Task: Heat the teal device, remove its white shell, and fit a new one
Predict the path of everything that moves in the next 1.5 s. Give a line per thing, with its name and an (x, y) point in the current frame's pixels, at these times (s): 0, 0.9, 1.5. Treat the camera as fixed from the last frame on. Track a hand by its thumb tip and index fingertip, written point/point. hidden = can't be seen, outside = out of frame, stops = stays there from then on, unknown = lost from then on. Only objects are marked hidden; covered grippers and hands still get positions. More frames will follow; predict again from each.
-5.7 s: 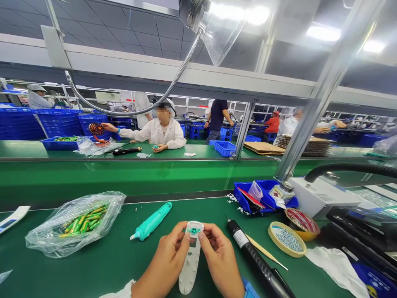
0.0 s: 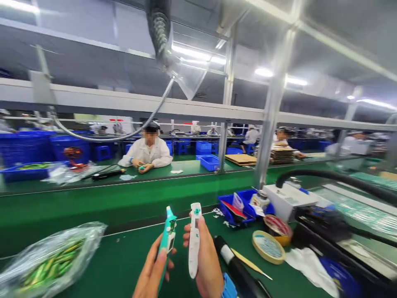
teal device body: (166, 244) (166, 252) (188, 274)
white plastic shell: (194, 240) (172, 245) (190, 286)
left hand: (163, 243)/(163, 234) (171, 259)/(168, 236) (191, 297)/(190, 257)
right hand: (202, 216)/(189, 218) (167, 243)/(168, 239) (202, 219)/(186, 236)

